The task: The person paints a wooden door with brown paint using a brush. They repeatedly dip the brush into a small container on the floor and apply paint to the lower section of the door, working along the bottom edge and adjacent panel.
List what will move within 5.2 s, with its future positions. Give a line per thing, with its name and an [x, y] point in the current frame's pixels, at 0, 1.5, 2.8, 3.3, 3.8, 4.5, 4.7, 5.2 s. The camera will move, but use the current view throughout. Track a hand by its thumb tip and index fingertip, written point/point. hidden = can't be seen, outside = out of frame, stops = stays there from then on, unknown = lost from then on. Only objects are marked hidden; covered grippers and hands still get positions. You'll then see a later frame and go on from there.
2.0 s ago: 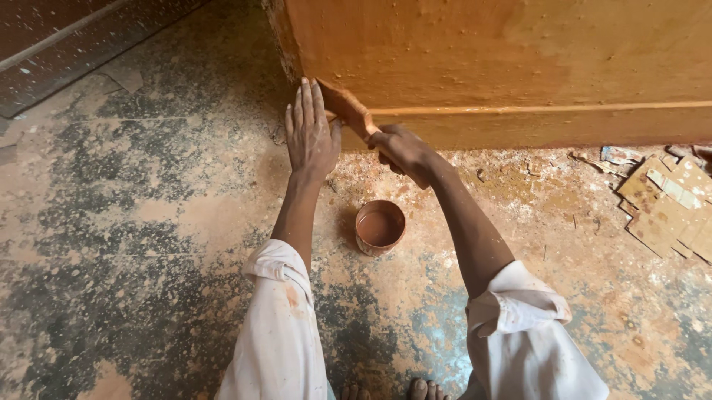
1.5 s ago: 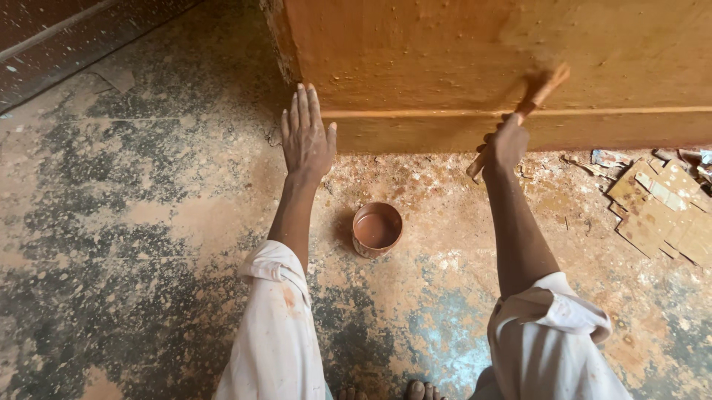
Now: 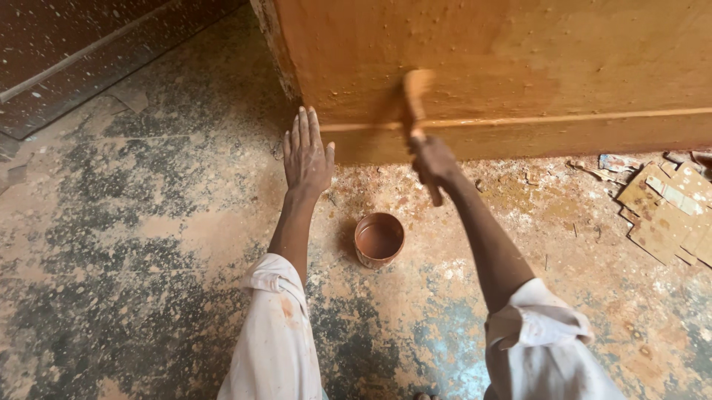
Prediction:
wide paint-covered paintbrush: [417, 120] [459, 112] [512, 116] [364, 129] [509, 119] [364, 107] [351, 115] [326, 130]
left hand: [331, 144]/[308, 108] [326, 140]/[302, 106] [324, 136]/[300, 101] [330, 141]/[307, 103] [333, 138]/[311, 104] [373, 122]/[381, 134] [357, 131]/[367, 147] [334, 128]/[350, 135]
right hand: [414, 138]/[409, 148] [458, 130]/[452, 141] [503, 125]/[487, 129] [373, 142]/[371, 153] [502, 130]/[487, 137] [368, 134]/[367, 152] [363, 136]/[360, 156] [442, 129]/[424, 148]

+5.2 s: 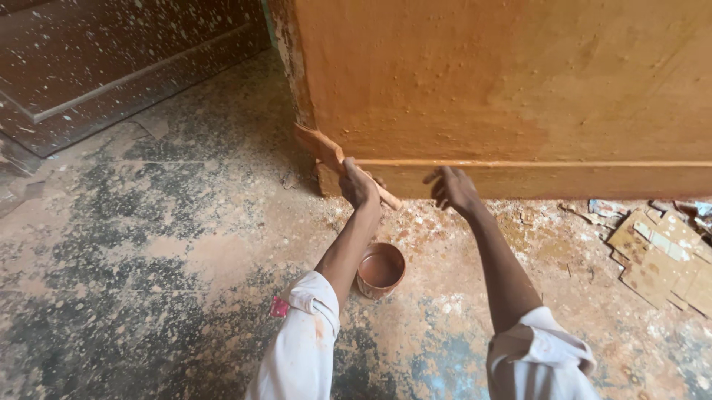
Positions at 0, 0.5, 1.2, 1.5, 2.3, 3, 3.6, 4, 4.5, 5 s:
wide paint-covered paintbrush: [338, 162] [407, 159] [311, 141] [322, 146] [316, 129] [318, 187] [314, 190] [364, 179] [459, 189] [363, 174]
left hand: [346, 160]/[360, 167] [413, 179]/[410, 187] [316, 155]/[316, 160] [328, 159]/[303, 150] [319, 143]/[314, 147] [322, 198]/[307, 192] [305, 175]/[290, 176] [377, 177]/[376, 181] [462, 195]/[462, 202] [371, 170]/[373, 175]
right hand: [443, 167]/[427, 183] [467, 165]/[446, 183] [430, 160]/[425, 165] [402, 163]/[403, 169] [408, 172]/[412, 175] [430, 178]/[433, 186] [449, 179]/[459, 185] [466, 191]/[475, 192] [502, 198]/[515, 199] [471, 179]/[485, 180]

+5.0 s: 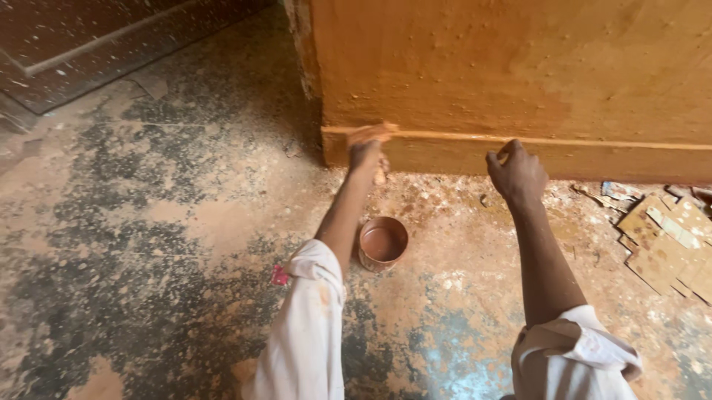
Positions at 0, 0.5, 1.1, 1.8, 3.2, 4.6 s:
wide paint-covered paintbrush: [373, 144] [362, 156] [361, 22] [336, 138] [396, 45] [417, 108]
left hand: [382, 140]/[384, 145] [367, 162]/[367, 162] [359, 34]/[359, 46] [339, 122]/[344, 130] [388, 46]/[395, 56] [410, 116]/[411, 119]
right hand: [488, 154]/[502, 155] [438, 156]/[453, 152] [404, 134]/[416, 125] [413, 139]/[424, 148] [427, 148]/[436, 151] [450, 143]/[453, 131]

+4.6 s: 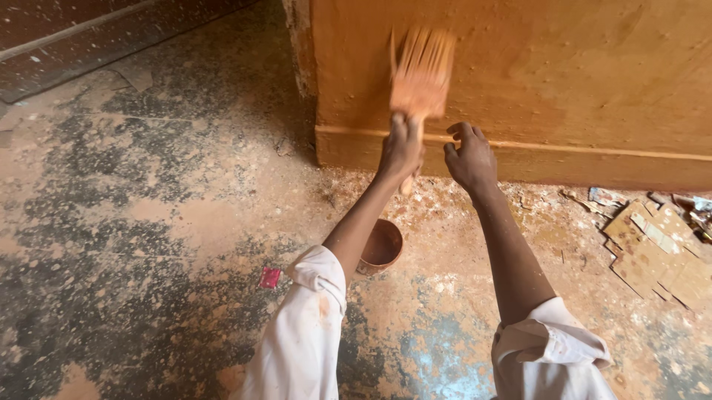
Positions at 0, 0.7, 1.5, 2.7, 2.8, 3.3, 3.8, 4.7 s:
wide paint-covered paintbrush: [417, 108] [447, 71] [476, 112] [422, 170] [413, 183] [367, 150] [547, 176] [378, 144]
left hand: [411, 116]/[410, 119] [441, 76]/[443, 84] [402, 123]/[390, 90] [356, 127]/[343, 94] [351, 123]/[339, 93] [294, 121]/[288, 125] [312, 128]/[301, 123] [316, 132]/[293, 103]
right hand: [449, 145]/[452, 132] [464, 121]/[450, 128] [474, 120]/[469, 123] [414, 170]/[414, 186] [408, 183]/[407, 193] [364, 161]/[370, 168] [540, 168]/[530, 176] [378, 162]/[379, 166]

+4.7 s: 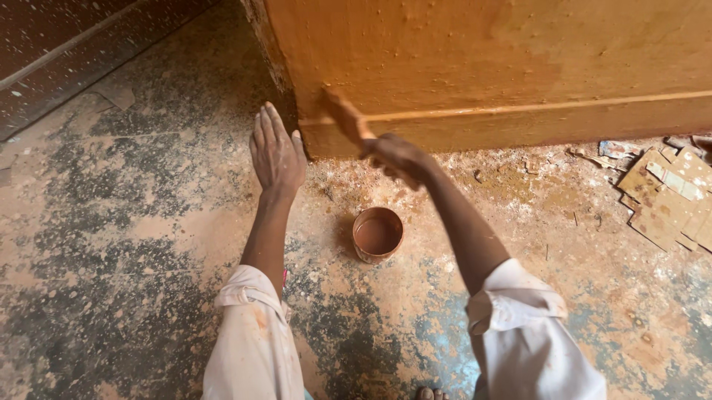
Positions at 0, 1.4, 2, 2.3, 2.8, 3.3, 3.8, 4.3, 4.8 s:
wide paint-covered paintbrush: [362, 133] [464, 116] [414, 112] [311, 142] [535, 122] [377, 130] [501, 126] [423, 96] [385, 113]
left hand: [296, 130]/[267, 103] [313, 129]/[294, 99] [309, 135]/[283, 98] [275, 147]/[244, 110] [323, 134]/[292, 97] [314, 138]/[288, 102] [303, 140]/[282, 103] [315, 111]/[287, 75] [293, 134]/[271, 97]
right hand: [364, 152]/[367, 156] [453, 128]/[451, 138] [399, 131]/[410, 133] [310, 163]/[317, 158] [517, 139]/[518, 144] [372, 152]/[380, 146] [495, 136]/[488, 149] [404, 112]/[415, 118] [381, 130]/[382, 141]

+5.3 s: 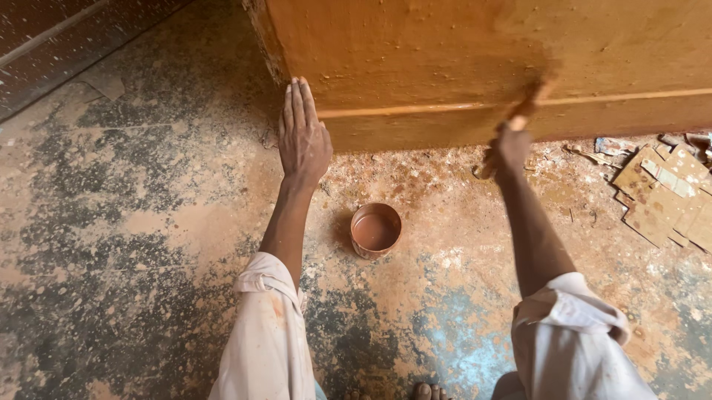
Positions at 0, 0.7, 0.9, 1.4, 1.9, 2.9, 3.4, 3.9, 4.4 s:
wide paint-covered paintbrush: [522, 114] [385, 113] [507, 112] [449, 120] [405, 109] [380, 147] [575, 129] [505, 118] [347, 123]
left hand: [314, 122]/[297, 82] [294, 131]/[266, 91] [311, 125]/[295, 86] [299, 132]/[277, 93] [293, 138]/[264, 97] [298, 140]/[271, 100] [302, 146]/[279, 106] [303, 143]/[280, 102] [281, 142]/[251, 102]
right hand: [503, 122]/[499, 128] [384, 131]/[393, 124] [498, 132]/[499, 135] [435, 143]/[441, 142] [399, 126]/[404, 119] [393, 157]/[394, 147] [572, 158]/[590, 158] [502, 132]/[512, 121] [356, 152]/[350, 121]

